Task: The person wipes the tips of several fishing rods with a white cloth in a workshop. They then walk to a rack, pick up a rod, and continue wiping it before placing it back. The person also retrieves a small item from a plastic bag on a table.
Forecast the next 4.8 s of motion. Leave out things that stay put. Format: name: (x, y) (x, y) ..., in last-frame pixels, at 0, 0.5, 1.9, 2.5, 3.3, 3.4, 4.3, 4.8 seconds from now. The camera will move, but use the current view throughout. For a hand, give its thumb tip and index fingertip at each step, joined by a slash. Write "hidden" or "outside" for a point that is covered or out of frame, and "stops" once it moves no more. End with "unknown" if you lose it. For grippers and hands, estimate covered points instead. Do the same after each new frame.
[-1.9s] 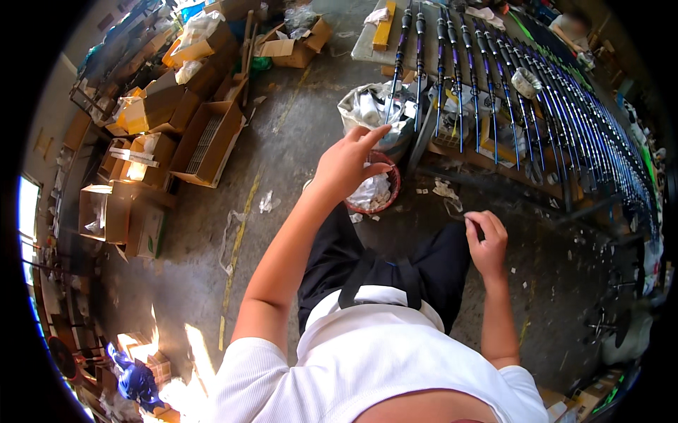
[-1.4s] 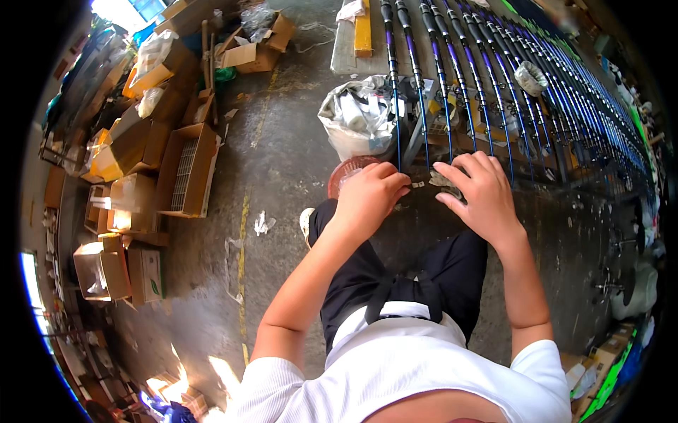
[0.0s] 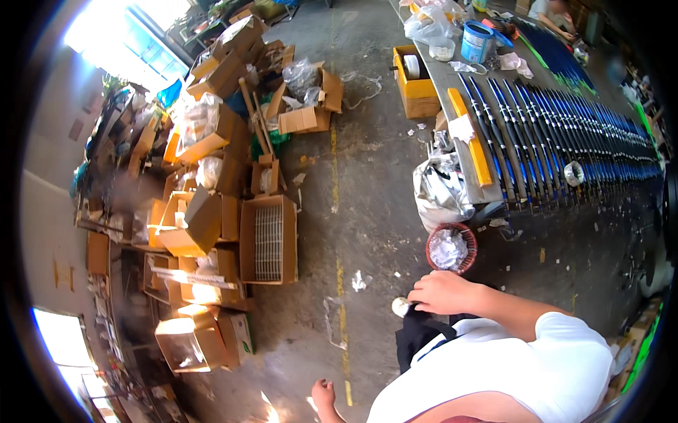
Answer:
large translucent plastic bag: (429, 25) (429, 25) (414, 10) (429, 26) (428, 35) (429, 34) (429, 28) (429, 28)
left hand: (333, 381)/(325, 379) (341, 301)/(341, 293) (391, 32)/(398, 32) (403, 34)/(402, 33) (401, 27)/(406, 27) (402, 25)/(407, 26) (414, 22)/(418, 22) (416, 31)/(419, 34)
right hand: (420, 308)/(420, 299) (408, 244)/(412, 233) (412, 32)/(411, 27) (440, 30)/(448, 27) (430, 51)/(439, 47) (429, 50)/(437, 48) (429, 37)/(430, 40) (417, 39)/(417, 41)

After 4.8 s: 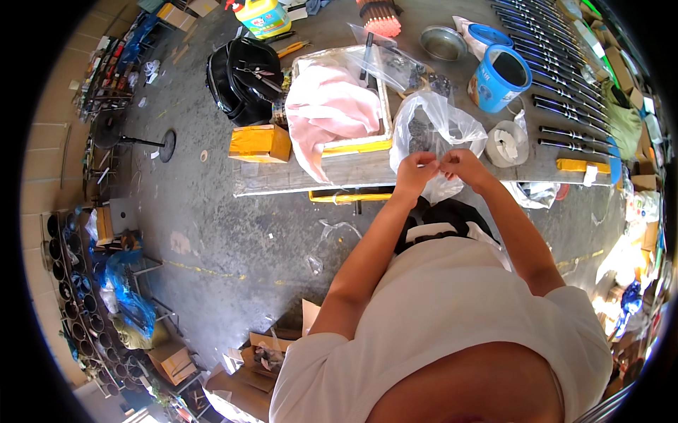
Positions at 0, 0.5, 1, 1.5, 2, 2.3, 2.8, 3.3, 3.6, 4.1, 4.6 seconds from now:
small clear bag of metal parts: (439, 169) (440, 172) (439, 175) (436, 170) (435, 161) (443, 159) (477, 188) (551, 261) (585, 286) (616, 252) (610, 151)
small metal rod tip guide: hidden hidden hidden hidden hidden hidden hidden hidden hidden (627, 254) (634, 239)
left hand: (437, 164)/(435, 159) (438, 165)/(438, 165) (439, 166)/(437, 169) (430, 163)/(429, 165) (423, 159)/(417, 155) (445, 174)/(441, 160) (474, 205)/(477, 199) (556, 287)/(563, 284) (584, 293)/(588, 289) (615, 260)/(617, 256) (610, 157)/(610, 155)
right hand: (444, 167)/(441, 168) (441, 172)/(443, 172) (444, 171)/(444, 172) (443, 166)/(445, 168) (447, 159)/(454, 164) (448, 160)/(456, 164) (492, 192)/(490, 186) (546, 268)/(548, 268) (587, 289)/(589, 287) (626, 263)/(628, 261) (636, 240)/(636, 237)

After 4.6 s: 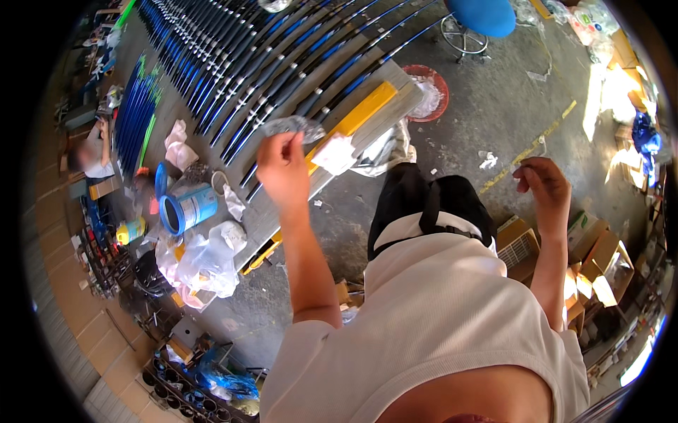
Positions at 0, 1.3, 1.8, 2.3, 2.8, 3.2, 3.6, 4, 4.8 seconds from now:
blue and black fishing rod: (337, 100) (337, 100) (337, 100) (337, 100) (370, 106) (367, 96) (368, 96) (367, 98) (340, 97)
small clear bag of metal parts: (293, 129) (299, 135) (315, 135) stops
small metal rod tip guide: (517, 173) (526, 71) (492, 62) (497, 21) (460, 22) (458, 19) (457, 20) (456, 24) (484, 43)
left hand: (301, 134)/(293, 137) (301, 144)/(295, 148) (329, 168)/(316, 173) (436, 56)/(428, 46) (448, 35)/(442, 27) (448, 29)/(444, 21) (447, 31)/(444, 20) (451, 35)/(446, 23) (484, 58)/(474, 47)
right hand: (527, 170)/(523, 166) (524, 66)/(521, 67) (490, 53)/(485, 53) (497, 17)/(500, 25) (462, 18)/(461, 25) (459, 12)/(459, 24) (456, 13)/(457, 25) (454, 17)/(458, 29) (482, 38)/(480, 39)

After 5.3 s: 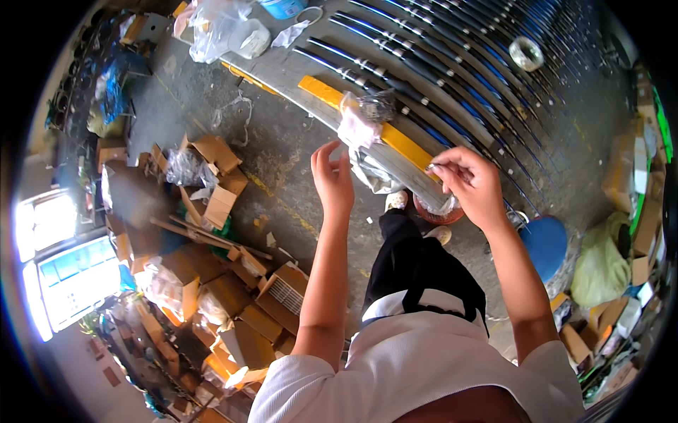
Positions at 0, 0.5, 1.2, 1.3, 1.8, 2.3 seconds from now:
small metal rod tip guide: (431, 169) (447, 146) (466, 115) (504, 130) (603, 163) (601, 163)
left hand: (349, 154)/(338, 142) (371, 133)/(368, 127) (366, 140)/(354, 127) (354, 150)/(342, 138) (450, 279)/(444, 268) (480, 295)/(480, 292)
right hand: (437, 169)/(436, 165) (359, 106)/(356, 104) (471, 118)/(465, 109) (512, 132)/(506, 123) (605, 171)/(604, 162) (608, 163)/(605, 155)

